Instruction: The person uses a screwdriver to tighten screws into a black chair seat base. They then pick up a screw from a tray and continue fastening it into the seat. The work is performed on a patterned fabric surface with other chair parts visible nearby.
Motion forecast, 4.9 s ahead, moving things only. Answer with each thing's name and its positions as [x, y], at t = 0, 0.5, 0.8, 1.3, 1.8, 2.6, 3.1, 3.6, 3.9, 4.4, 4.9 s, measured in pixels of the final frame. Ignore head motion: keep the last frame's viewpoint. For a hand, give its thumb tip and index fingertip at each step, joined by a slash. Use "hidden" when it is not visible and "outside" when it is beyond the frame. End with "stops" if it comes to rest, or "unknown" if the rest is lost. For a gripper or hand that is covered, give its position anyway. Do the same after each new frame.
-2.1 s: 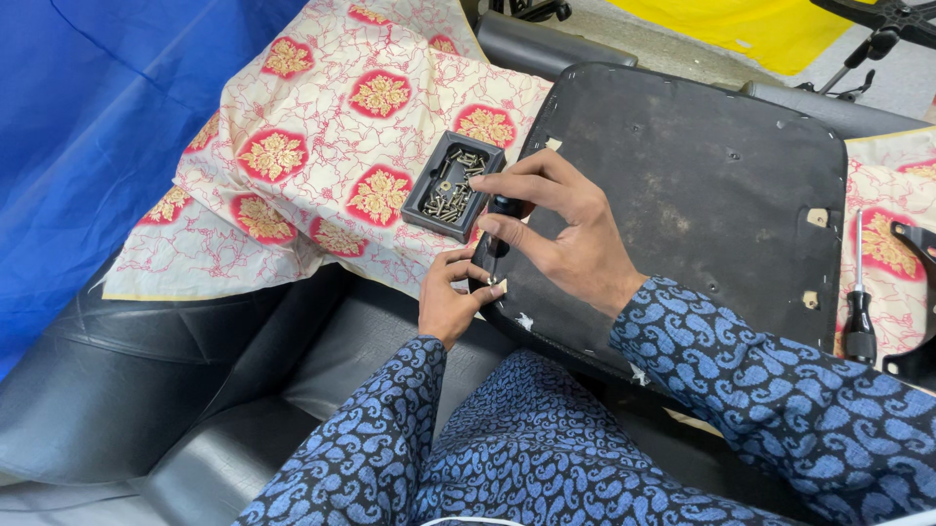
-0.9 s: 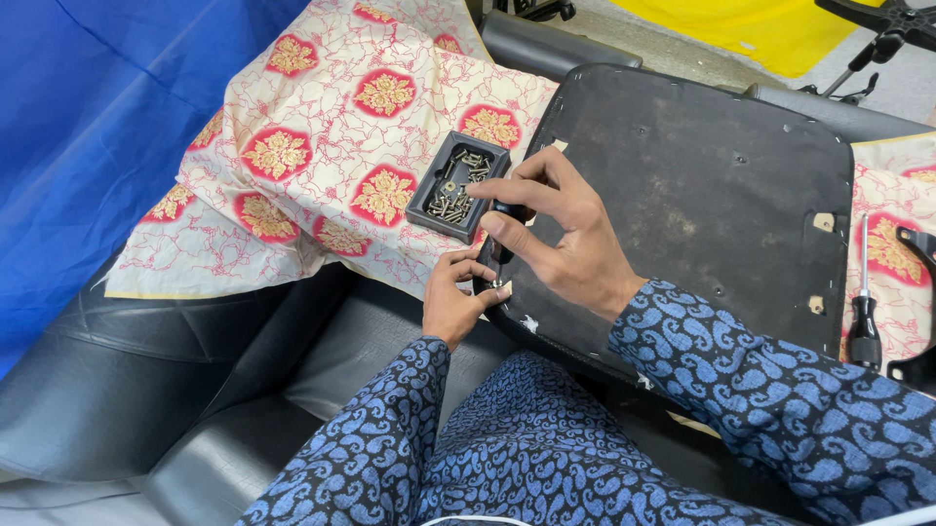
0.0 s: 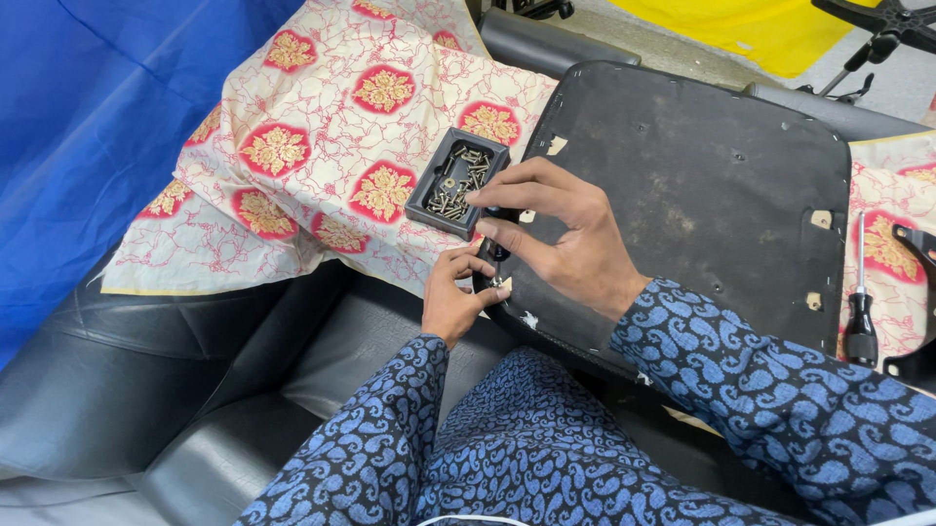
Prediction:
right hand: [491, 229]/[476, 198] [494, 224]/[476, 189] [510, 221]/[482, 185] [490, 232]/[472, 203] [487, 229]/[475, 201] [497, 224]/[480, 193] [491, 225]/[478, 198] [480, 233]/[467, 204] [504, 217]/[473, 182] [508, 217]/[473, 180] [494, 225]/[471, 194]

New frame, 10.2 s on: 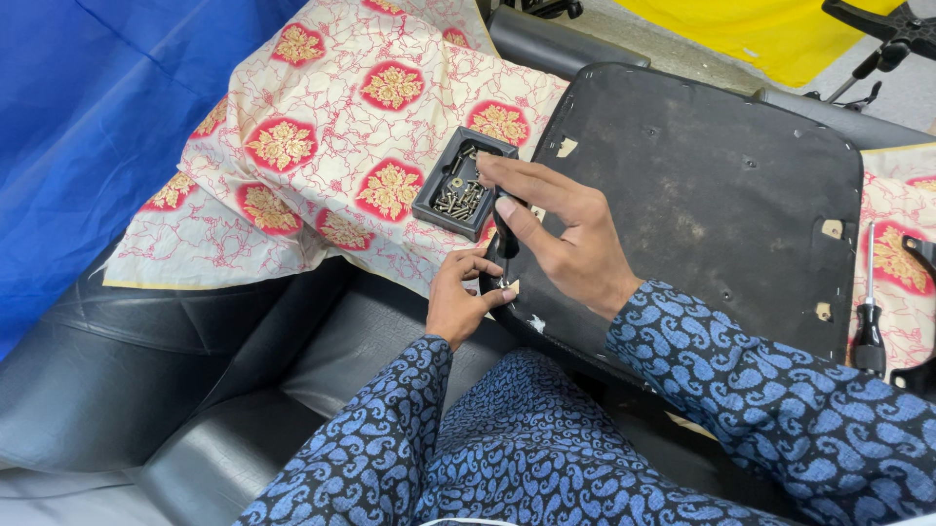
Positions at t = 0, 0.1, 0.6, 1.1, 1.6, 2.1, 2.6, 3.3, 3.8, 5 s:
right hand: [499, 206]/[484, 174] [493, 214]/[482, 186] [500, 215]/[479, 181] [505, 206]/[486, 171] [523, 206]/[496, 171] [503, 209]/[482, 183] [496, 216]/[489, 194] [499, 214]/[480, 195] [498, 219]/[489, 195] [501, 212]/[485, 186]

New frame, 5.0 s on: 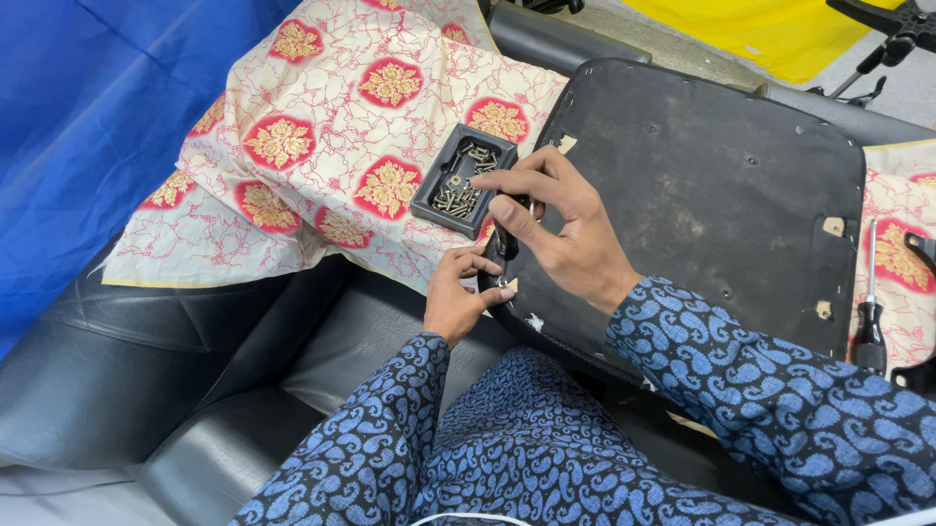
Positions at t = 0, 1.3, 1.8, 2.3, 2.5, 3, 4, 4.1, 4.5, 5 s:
right hand: [500, 211]/[483, 184] [510, 211]/[488, 184] [497, 215]/[489, 196] [526, 201]/[490, 168] [514, 202]/[491, 166] [522, 202]/[492, 168] [515, 203]/[501, 171] [510, 209]/[500, 183] [518, 200]/[500, 153] [517, 205]/[494, 174]

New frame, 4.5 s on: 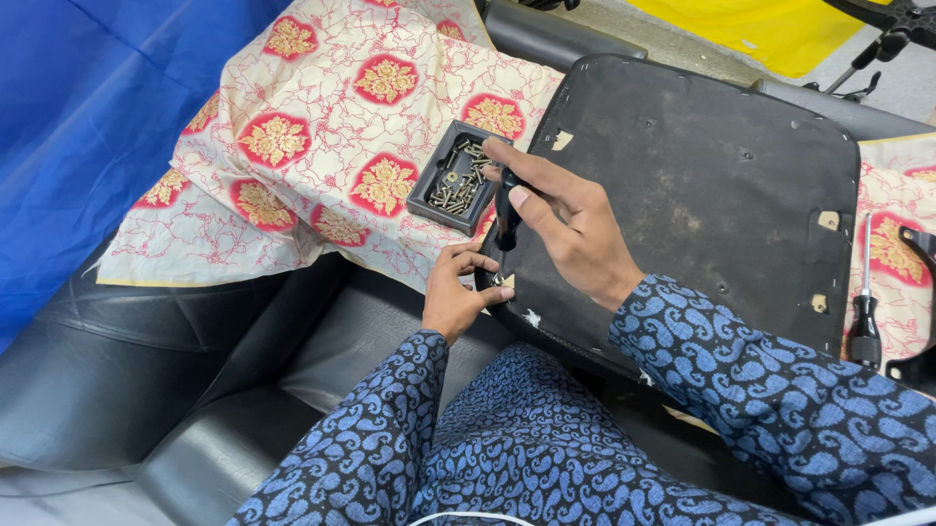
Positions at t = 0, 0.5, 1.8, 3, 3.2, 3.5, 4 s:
right hand: [514, 196]/[496, 149] [514, 201]/[490, 170] [514, 205]/[486, 166] [507, 203]/[495, 179] [524, 199]/[494, 156] [501, 211]/[493, 182] [511, 199]/[496, 156]

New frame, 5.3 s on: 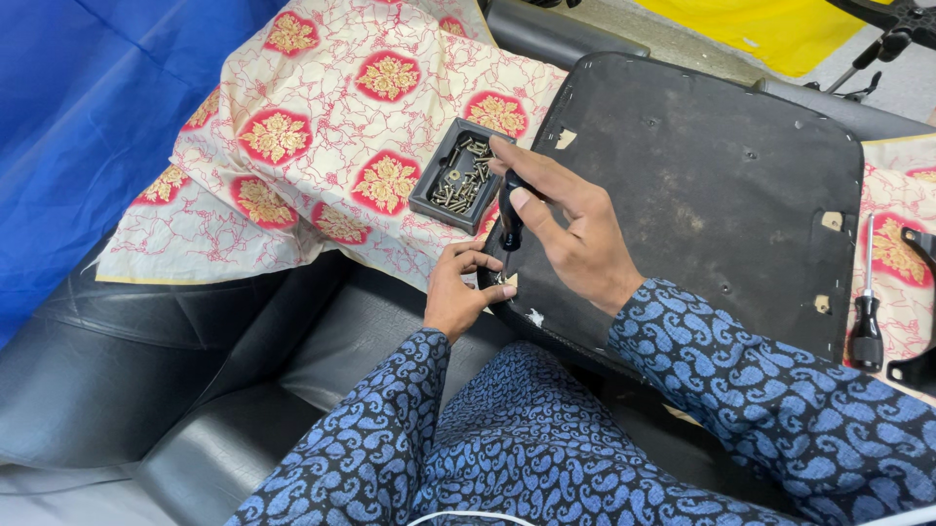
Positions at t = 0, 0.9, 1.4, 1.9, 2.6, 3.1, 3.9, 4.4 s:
right hand: [516, 198]/[498, 149] [502, 210]/[494, 184] [508, 198]/[491, 166] [527, 197]/[502, 148] [520, 195]/[504, 145] [523, 196]/[496, 161] [525, 195]/[504, 147] [529, 195]/[497, 164]

